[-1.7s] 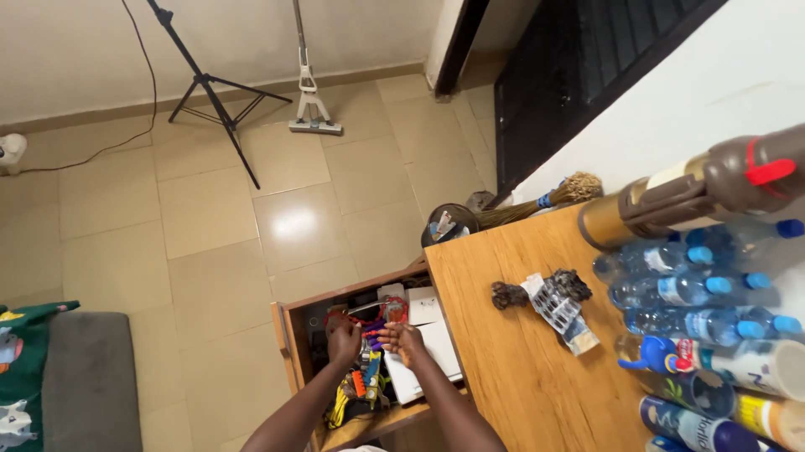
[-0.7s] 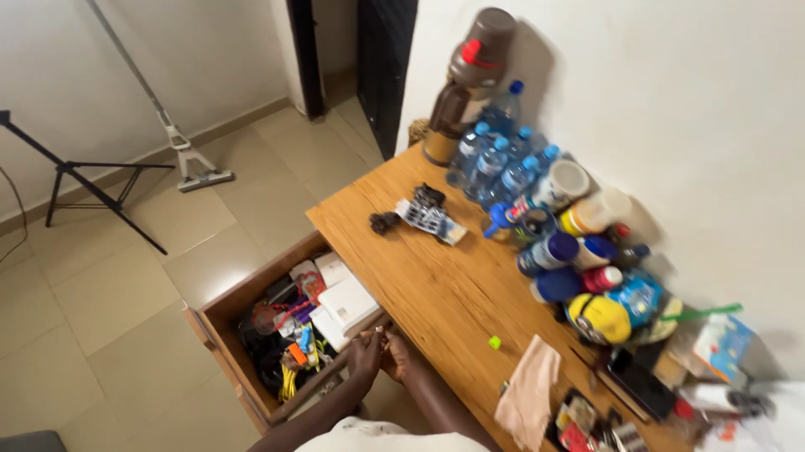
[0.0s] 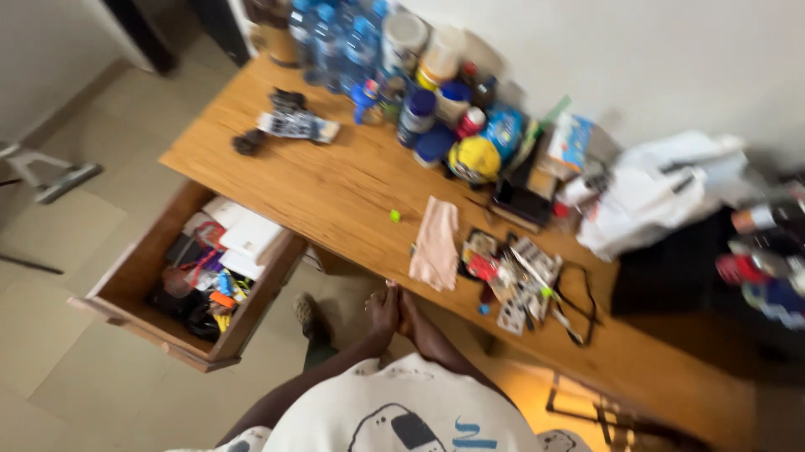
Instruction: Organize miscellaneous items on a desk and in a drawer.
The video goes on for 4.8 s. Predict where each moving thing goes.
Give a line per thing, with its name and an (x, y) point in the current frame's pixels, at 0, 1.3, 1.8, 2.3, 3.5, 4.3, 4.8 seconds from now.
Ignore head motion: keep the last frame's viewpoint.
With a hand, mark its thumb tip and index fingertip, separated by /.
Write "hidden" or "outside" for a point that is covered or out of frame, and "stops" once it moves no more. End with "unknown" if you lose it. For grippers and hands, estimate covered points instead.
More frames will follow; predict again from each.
red and silver blister pack: (482, 267) (482, 267) (482, 267) (482, 267) (482, 267) (498, 273) (497, 294)
folded brown banknote: (482, 244) (482, 244) (482, 244) (482, 244) (482, 244) (558, 234) (572, 251)
black smartphone: (475, 260) (475, 260) (475, 260) (475, 260) (548, 244) (547, 247) (559, 266)
left hand: (393, 286)/(398, 303) (522, 253)/(514, 247) (540, 223)/(533, 215) (533, 223)/(533, 219) (565, 232)/(550, 216) (554, 246)/(547, 227) (567, 262)/(559, 244)
right hand: (409, 293)/(390, 286) (556, 281)/(545, 276) (559, 270)/(553, 271) (552, 270)/(543, 274) (555, 268)/(544, 272) (557, 275)/(547, 275) (576, 266)/(563, 261)

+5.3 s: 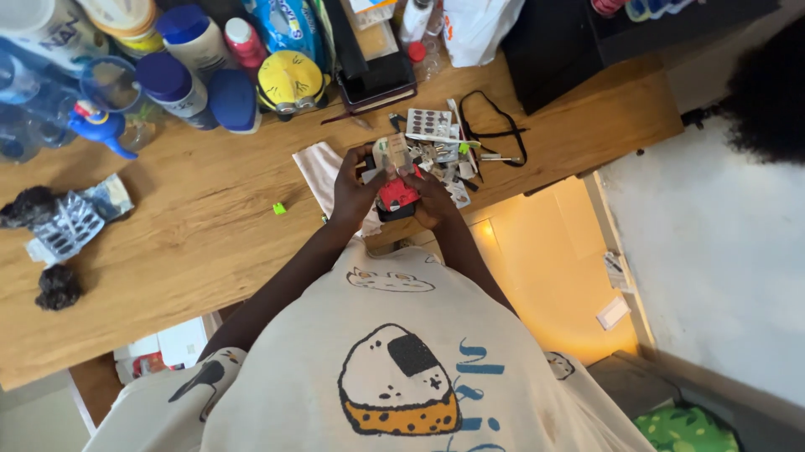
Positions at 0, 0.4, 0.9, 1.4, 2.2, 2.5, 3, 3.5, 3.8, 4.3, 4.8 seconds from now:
red and silver blister pack: (399, 192) (390, 191) (386, 194) (374, 209) (315, 264) (294, 265) (127, 360) outside outside outside outside
folded brown banknote: (394, 154) (374, 150) (328, 166) (323, 194) hidden hidden hidden (167, 401) (154, 426) (152, 451) outside
black smartphone: (392, 190) (383, 192) (378, 191) (364, 192) (301, 236) (281, 242) (237, 267) (179, 301) (137, 327) (82, 350) (22, 355)
coiled black USB cable: hidden hidden hidden (366, 192) (293, 257) (265, 265) (206, 294) (136, 333) (85, 369) (13, 400) outside
small yellow card: hidden hidden hidden (340, 211) hidden hidden (197, 324) (133, 365) (86, 401) (24, 429) outside
white and green card: hidden hidden hidden hidden hidden hidden (182, 319) (113, 362) (62, 400) outside outside
small white paper slip: hidden hidden hidden hidden hidden hidden (218, 311) (152, 350) (102, 381) (37, 407) outside
white card with black stripe: hidden hidden (359, 170) (346, 175) (267, 245) (241, 256) (175, 286) (99, 330) (43, 369) outside outside
left hand: (394, 176)/(376, 152) (356, 166)/(344, 158) (299, 193)/(278, 183) (290, 221)/(283, 201) (316, 312)/(259, 294) (290, 325)/(237, 309) (81, 435)/(87, 393) outside outside outside outside
right hand: (406, 171)/(398, 168) (392, 182)/(385, 177) (385, 191)/(381, 187) (368, 199)/(365, 185) (293, 263)/(288, 253) (269, 260)/(265, 263) (202, 292)/(196, 290) (137, 343)/(128, 328) (85, 381)/(73, 364) (13, 410)/outside outside

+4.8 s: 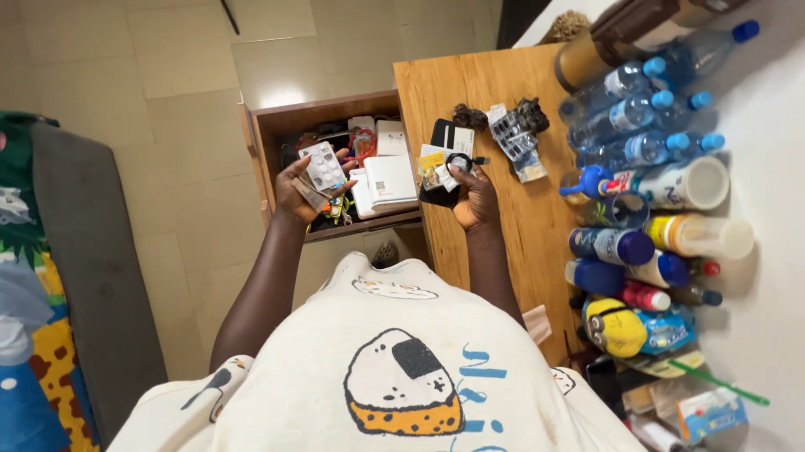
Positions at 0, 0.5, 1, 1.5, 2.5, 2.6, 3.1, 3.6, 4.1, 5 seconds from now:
red and silver blister pack: (322, 166) (333, 188) (347, 180) (361, 174) (381, 132) (382, 129) (376, 131) stops
folded brown banknote: (311, 193) (325, 216) hidden hidden hidden hidden hidden hidden hidden hidden
black smartphone: (445, 163) (420, 155) (417, 155) (422, 172) (415, 174) (416, 173) (416, 171) (395, 160) (393, 145) (389, 182)
coiled black USB cable: (459, 163) (432, 152) (433, 153) (432, 167) (422, 167) (423, 166) (423, 166) (402, 156) (400, 141) (386, 171)
small yellow card: (430, 168) (408, 161) (410, 159) (410, 175) (403, 177) (404, 174) (404, 177) (382, 168) (382, 152) hidden
white and green card: (433, 152) (408, 148) (410, 145) (411, 163) (402, 167) (404, 164) (401, 166) (381, 155) hidden hidden
small white paper slip: (448, 177) (424, 166) (426, 165) (425, 179) (417, 179) (418, 178) (418, 179) (397, 170) (394, 156) hidden
white card with black stripe: (459, 139) (428, 130) (429, 132) (429, 148) (418, 151) (418, 149) (418, 148) (396, 137) (398, 118) (387, 145)
left hand: (304, 156)/(331, 145) (328, 187)/(337, 189) (341, 182)/(343, 187) (361, 181)/(357, 184) (389, 164)/(377, 157) (390, 159)/(370, 154) (355, 151)/(354, 168) (353, 132)/(354, 137) (378, 128)/(353, 125) (382, 170)/(372, 160)
right hand: (455, 170)/(457, 155) (429, 156)/(428, 147) (428, 155)/(428, 145) (428, 172)/(427, 163) (419, 170)/(419, 162) (420, 168)/(419, 160) (419, 167)/(417, 161) (399, 158)/(401, 152) (396, 146)/(395, 137) (381, 181)/(386, 159)

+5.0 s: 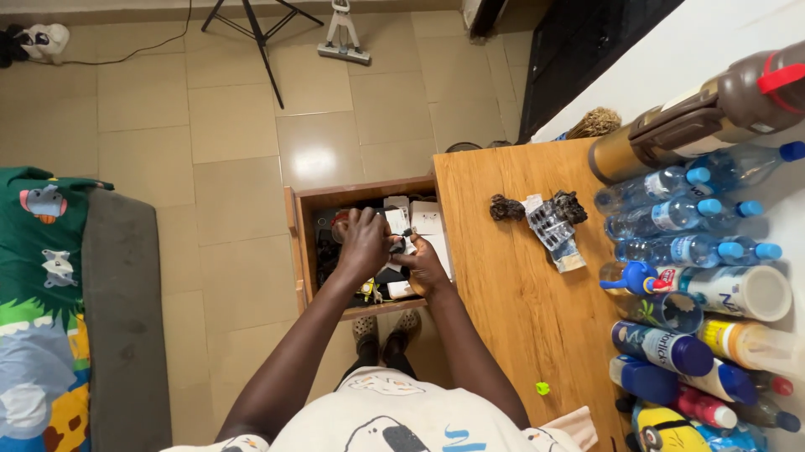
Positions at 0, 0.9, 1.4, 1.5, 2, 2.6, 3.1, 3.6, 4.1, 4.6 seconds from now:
black smartphone: (398, 256) (414, 263) (399, 262) (397, 261) (402, 264) (405, 247) (405, 237) (401, 237) stops
coiled black USB cable: (395, 245) (353, 240) (361, 238) (363, 240) (368, 245) hidden hidden hidden hidden hidden
small yellow card: hidden (401, 272) (383, 272) (383, 272) (390, 276) (389, 254) (391, 237) (381, 241) (367, 239) (356, 242)
white and green card: hidden (405, 259) (387, 259) (387, 257) (395, 262) (393, 242) (396, 231) (390, 229) (384, 230) (368, 221)
small white paper slip: hidden (424, 265) (407, 260) (406, 260) (413, 262) (413, 244) stops
white card with black stripe: (398, 221) (421, 241) (401, 239) (399, 238) (405, 242) (409, 223) (414, 215) (408, 213) (406, 215) (408, 221)
left hand: (391, 243)/(382, 233) (343, 233)/(339, 230) (359, 237)/(354, 238) (361, 240)/(354, 240) (362, 245)/(358, 241) (372, 235)/(369, 237) (390, 240)/(379, 236) (383, 243)/(376, 241) (370, 239)/(365, 234) (356, 240)/(352, 232)
right hand: (389, 256)/(396, 233) (412, 269)/(417, 253) (396, 268)/(399, 252) (395, 267)/(399, 250) (400, 272)/(404, 254) (401, 251)/(407, 237) (401, 242)/(406, 228) (402, 230)/(402, 227) (403, 233)/(400, 228) (406, 236)/(407, 233)

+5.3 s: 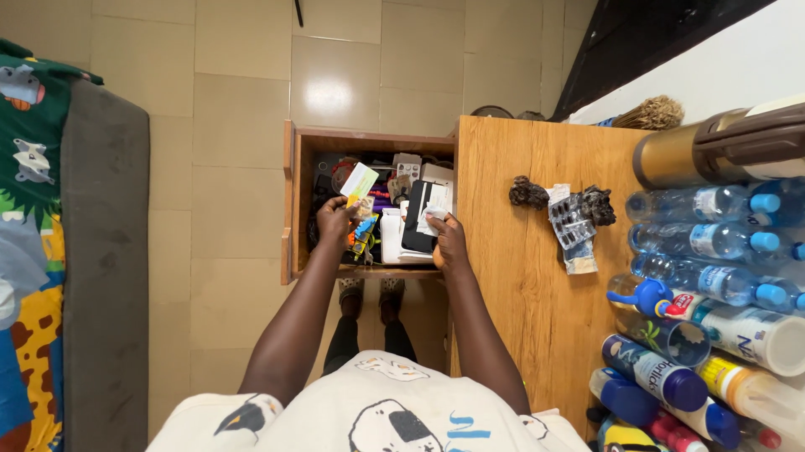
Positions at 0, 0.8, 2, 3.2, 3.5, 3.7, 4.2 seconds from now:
black smartphone: (423, 217) (419, 221) (415, 221) (396, 226) stops
small white paper slip: (436, 215) (430, 224) (425, 225) (384, 222) (352, 221) (341, 229) hidden
white card with black stripe: (435, 200) (431, 208) (424, 209) (402, 209) (401, 211) (402, 212) (389, 216)
left hand: (358, 203)/(351, 199) (362, 202)/(358, 194) (350, 208)/(345, 203) (389, 218)/(377, 217) (363, 217)/(359, 218) (346, 226)/(342, 225) (346, 220)/(347, 221)
right hand: (429, 216)/(429, 211) (425, 221)/(426, 216) (418, 222)/(420, 216) (394, 225)/(397, 215) (406, 221)/(401, 216) (403, 221)/(399, 215) (389, 229)/(402, 217)

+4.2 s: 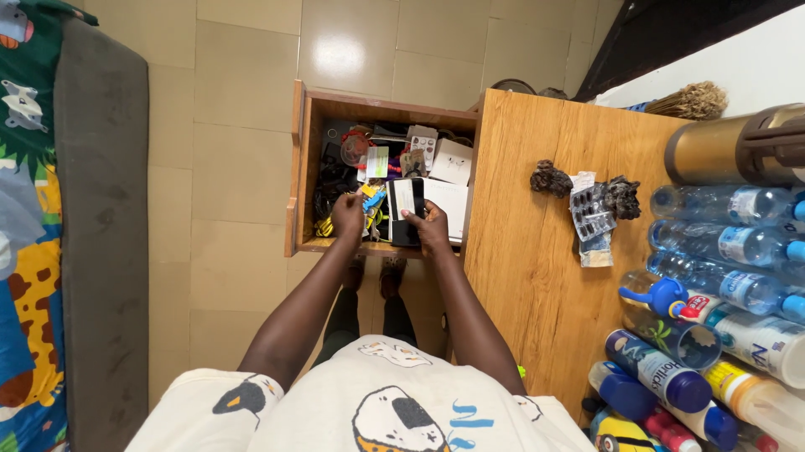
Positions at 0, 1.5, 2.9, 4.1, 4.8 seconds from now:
black smartphone: (407, 212) (402, 222) (414, 175) hidden hidden
white card with black stripe: (402, 198) (401, 220) stops
left hand: (358, 199)/(359, 200) (373, 192)/(365, 197) (391, 174)/(385, 177) (420, 135)/(419, 134) (404, 222)/(407, 222)
right hand: (403, 213)/(416, 201) (401, 217)/(406, 210) (421, 204)/(437, 193) (412, 215)/(430, 193) (399, 231)/(408, 207)

